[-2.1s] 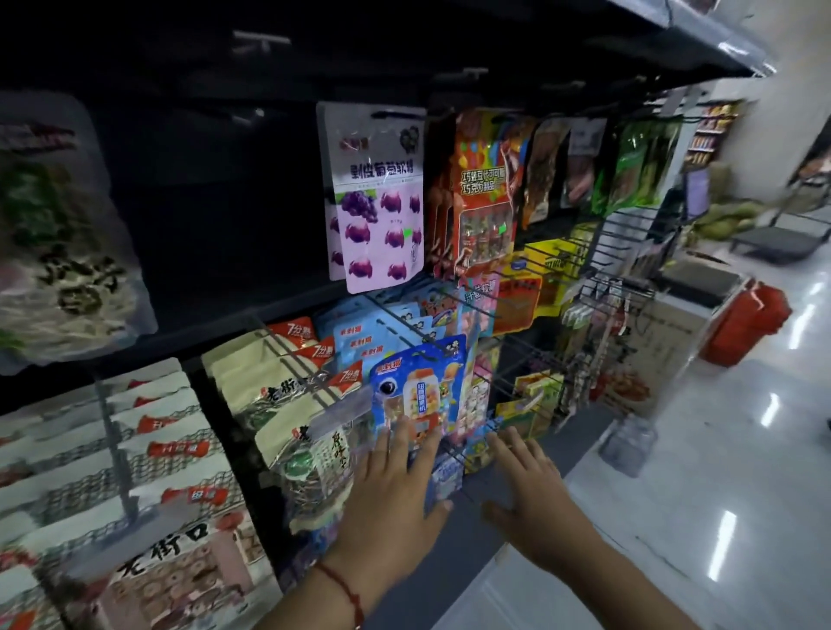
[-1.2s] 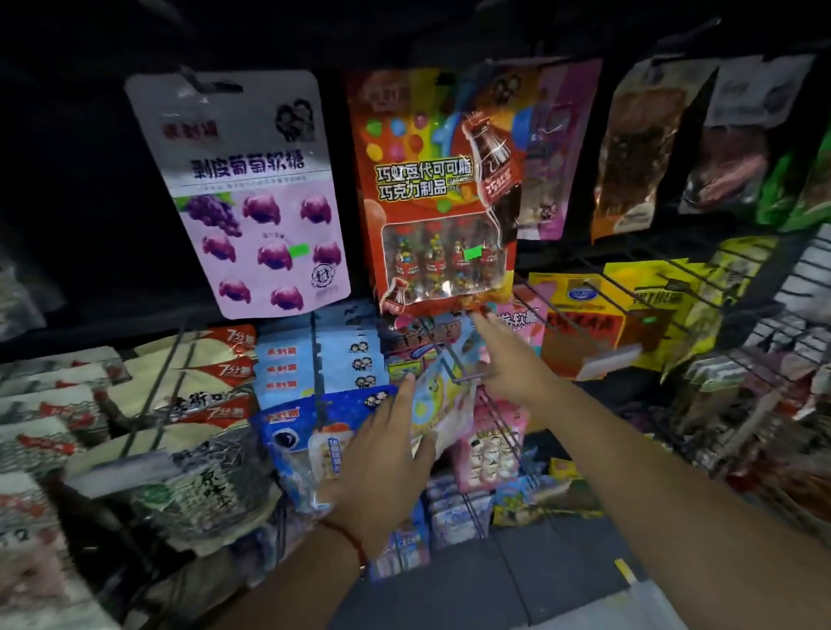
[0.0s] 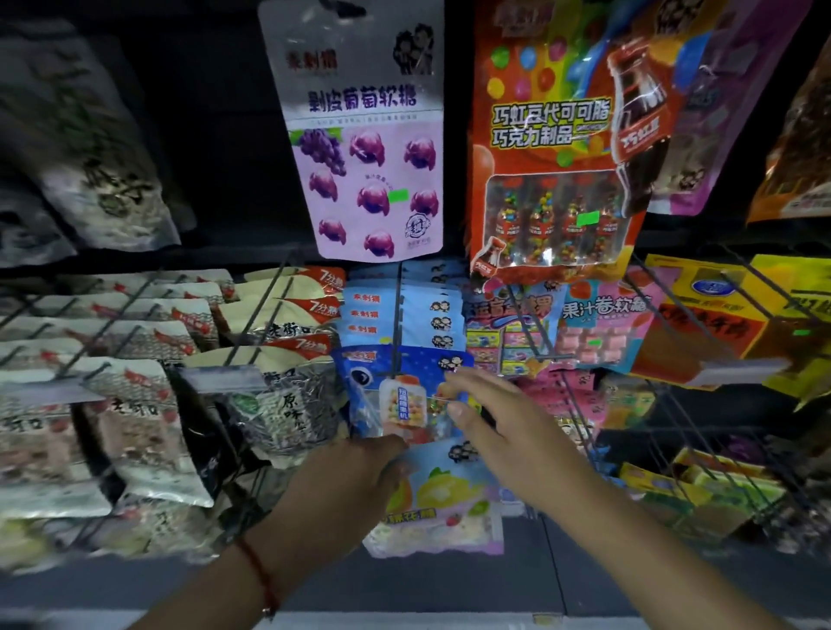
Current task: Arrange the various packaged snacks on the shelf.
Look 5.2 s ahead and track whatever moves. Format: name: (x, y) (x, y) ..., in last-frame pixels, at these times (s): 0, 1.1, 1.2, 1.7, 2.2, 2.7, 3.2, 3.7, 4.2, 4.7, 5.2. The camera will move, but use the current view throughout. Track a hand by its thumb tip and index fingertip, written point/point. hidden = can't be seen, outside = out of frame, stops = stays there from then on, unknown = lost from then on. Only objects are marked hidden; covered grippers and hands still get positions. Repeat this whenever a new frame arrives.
light blue marshmallow bag: (435, 500) (302, 537) (305, 530) (348, 473) (416, 415) (417, 412) (425, 401) stops
dark blue candy bag: (403, 396) (363, 453) (353, 469) (438, 623) (433, 568) (413, 554) (395, 559) (252, 583) (260, 596) (319, 557) (335, 520)
left hand: (412, 455)/(410, 448) (225, 493)/(242, 489) (229, 485)/(237, 488) (299, 426)/(308, 433) (385, 365)/(391, 364) (383, 353)/(392, 354) (333, 450)/(353, 403) (227, 568)/(221, 568) (244, 560)/(248, 561) (317, 513)/(318, 516) (327, 474)/(325, 480)
right hand: (450, 403)/(441, 368) (382, 409)/(392, 427) (374, 429)/(373, 459) (479, 609)/(504, 592) (475, 553)/(478, 564) (449, 521)/(458, 543) (421, 534)/(430, 550) (243, 565)/(262, 571) (281, 560)/(288, 564) (340, 525)/(340, 527) (352, 479)/(356, 477)

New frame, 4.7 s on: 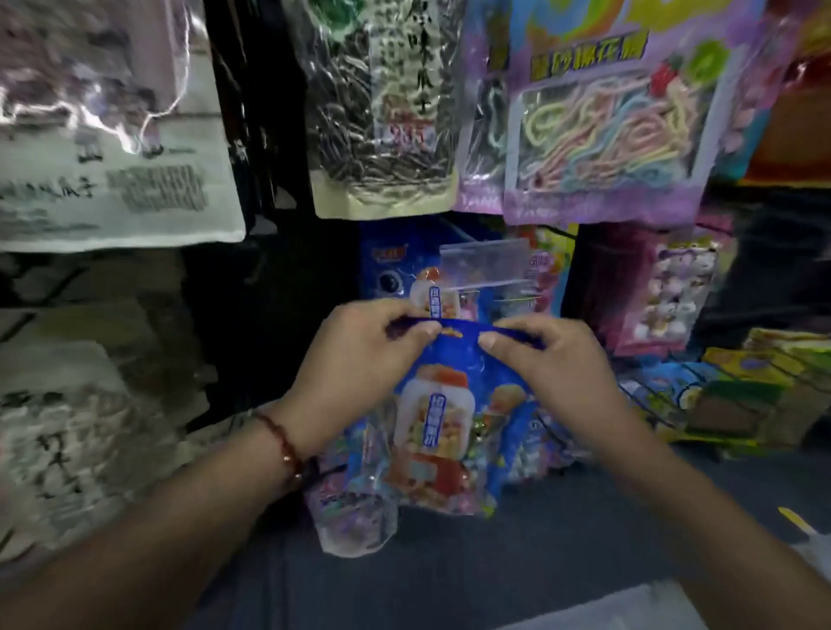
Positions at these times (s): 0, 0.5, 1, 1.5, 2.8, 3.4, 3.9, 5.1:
dark blue candy bag: (441, 416) (448, 364) (444, 339) (444, 339) hidden hidden hidden hidden
left hand: (435, 322)/(436, 330) (442, 255)/(438, 268) (406, 372)/(392, 288) (406, 461)/(379, 349) unknown
right hand: (485, 333)/(482, 339) (481, 268)/(488, 265) (483, 344)/(547, 283) (487, 366)/(506, 295) unknown

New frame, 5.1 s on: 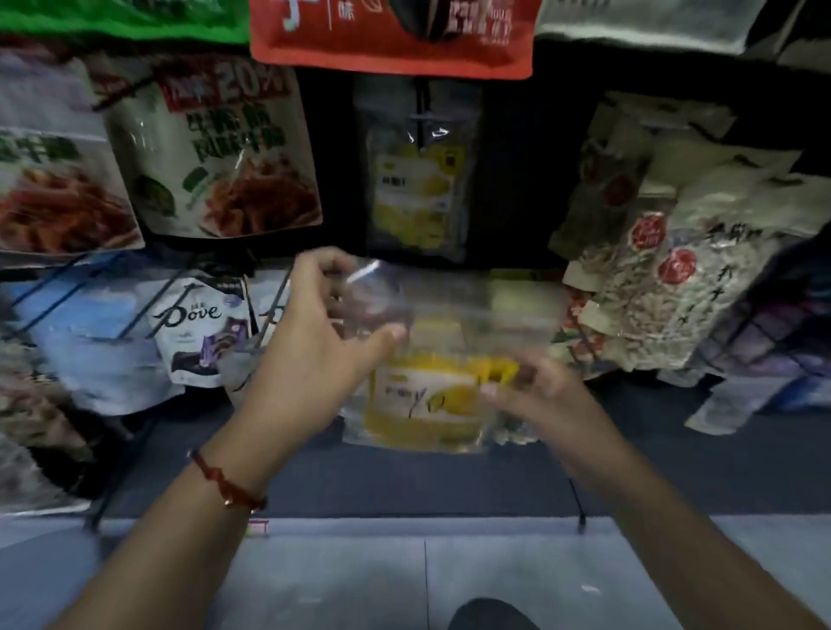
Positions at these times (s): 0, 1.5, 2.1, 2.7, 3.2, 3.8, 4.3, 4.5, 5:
clear dried mango bag marked 10: (426, 383) (431, 469) (416, 498) (417, 474) (407, 454) (409, 450) (411, 450) (420, 449) (436, 473)
clear dried pineapple bag: hidden (474, 399) (555, 492) (425, 321) (395, 267) (403, 258) (404, 246) (405, 235) (405, 235)
left hand: (403, 319)/(364, 267) (409, 427)/(417, 432) (414, 424)/(418, 429) (398, 402)/(402, 410) (375, 398)/(381, 408) (376, 395)/(382, 406) (381, 396)/(389, 405) (393, 396)/(399, 405) (423, 419)/(426, 423)
right hand: (479, 386)/(483, 362) (515, 371)/(509, 369) (533, 423)/(532, 422) (458, 206)/(468, 229) (430, 129)/(446, 165) (446, 142)/(450, 151) (441, 164)/(466, 110) (442, 211)/(488, 126) (501, 369)/(500, 313)

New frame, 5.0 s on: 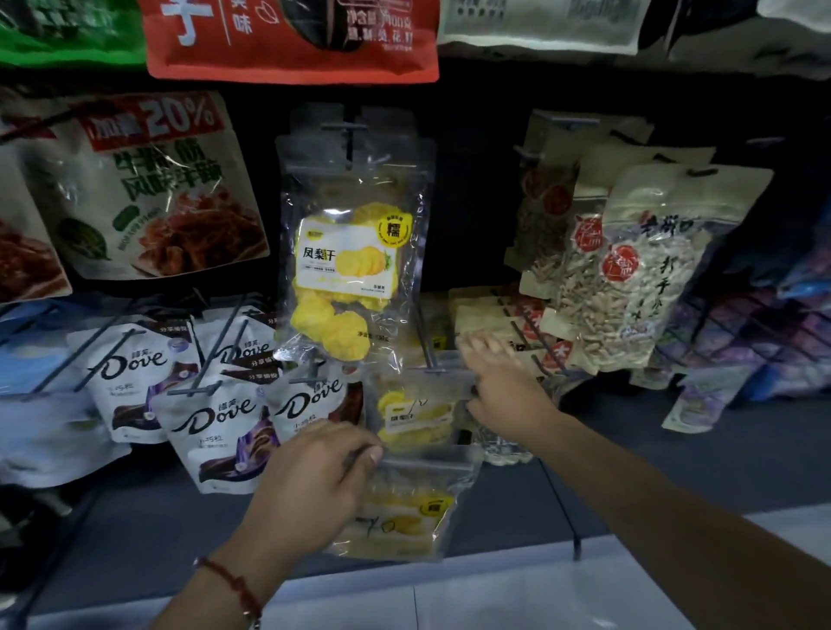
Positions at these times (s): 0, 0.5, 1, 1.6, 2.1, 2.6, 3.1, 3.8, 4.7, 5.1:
clear dried mango bag marked 10: (403, 509) (407, 512) (395, 527) (394, 524) (397, 521) (394, 501) (405, 501) (426, 493) (441, 451) (435, 433)
clear dried pineapple bag marked 10: (418, 413) (429, 420) (511, 522) (370, 344) (331, 293) (346, 280) (358, 284) stops
left hand: (377, 447)/(385, 453) (390, 449)/(392, 453) (388, 467)/(388, 473) (361, 469)/(359, 475) (354, 465)/(352, 471) (346, 446)/(347, 452) (372, 434)/(376, 447) (421, 432)/(421, 437) (430, 390)/(434, 395) (416, 374)/(421, 381)
right hand: (466, 388)/(459, 331) (478, 397)/(464, 393) (513, 463)/(510, 462) (393, 210)/(403, 223) (354, 166)/(357, 172) (367, 173)/(384, 158) (398, 297)/(418, 218) (466, 423)/(447, 386) (453, 357)/(446, 361) (457, 354)/(449, 356)

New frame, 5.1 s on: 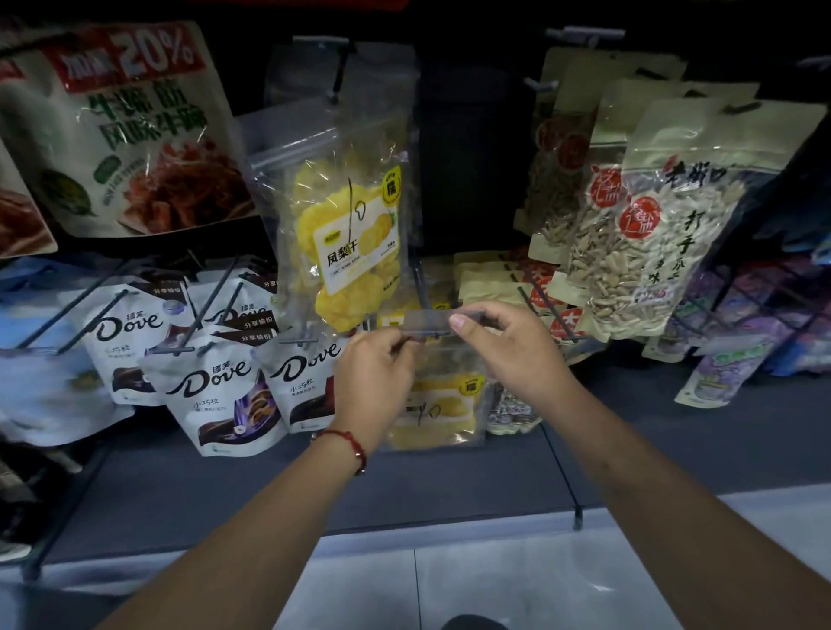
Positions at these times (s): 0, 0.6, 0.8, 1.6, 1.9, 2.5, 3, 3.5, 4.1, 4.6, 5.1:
clear dried mango bag marked 10: (435, 400) (433, 389) (434, 386) (412, 383) stops
white and purple Dove chocolate pouch: (221, 396) (221, 396) (221, 396) (221, 396) (221, 396) (212, 405) (136, 524) (81, 474) (71, 424) (64, 404) (87, 384)
clear plastic price tag holder: hidden hidden hidden hidden (79, 354) (79, 354) (79, 354) (79, 354) (41, 326) (37, 328) (23, 343)
left hand: (413, 337)/(418, 345) (413, 334)/(425, 337) (398, 353)/(405, 322) (278, 496)/(266, 415) (201, 466)/(172, 401) (159, 378)/(157, 369) (85, 456)/(52, 467) (65, 431)/(63, 434) (43, 365)/(45, 370) (50, 343)/(52, 345) (61, 346)/(56, 314)
right hand: (455, 315)/(447, 318) (459, 326)/(447, 322) (459, 338)/(448, 320) (337, 467)/(330, 397) (231, 475)/(242, 393) (201, 416)/(216, 351) (154, 444)/(152, 437) (22, 419)/outside outside (0, 339)/outside outside

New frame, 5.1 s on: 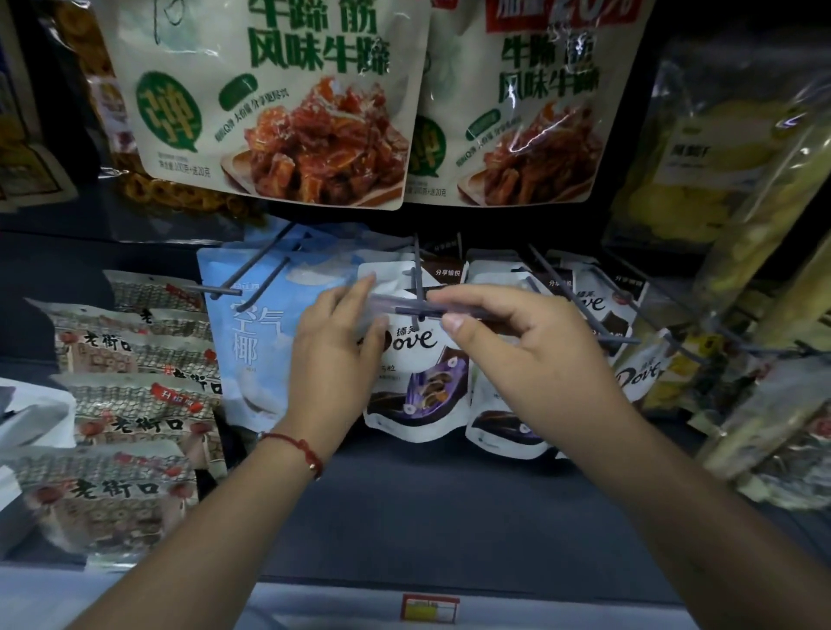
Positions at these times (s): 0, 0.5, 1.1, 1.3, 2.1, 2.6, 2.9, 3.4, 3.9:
white and purple Dove chocolate pouch: (506, 409) (506, 409) (587, 397) (577, 407) (573, 468) (454, 493) (387, 462) (405, 412) (402, 405)
clear plastic price tag holder: (413, 307) (413, 330) (413, 330) (413, 330) (413, 330) (413, 330) (405, 319) (401, 290) (407, 305)
left hand: (384, 320)/(377, 283) (471, 432)/(460, 366) (539, 363)/(524, 339) (535, 355)/(519, 373) (532, 381)/(537, 379) (439, 399)/(447, 401) (388, 363)/(391, 368) (405, 316)/(406, 342) (396, 313)/(399, 321)
right hand: (451, 312)/(428, 291) (493, 446)/(500, 354) (574, 419)/(585, 347) (572, 419)/(585, 344) (571, 392)/(571, 385) (476, 407)/(482, 376) (430, 362)/(415, 296) (445, 280)/(436, 305) (442, 315)/(421, 299)

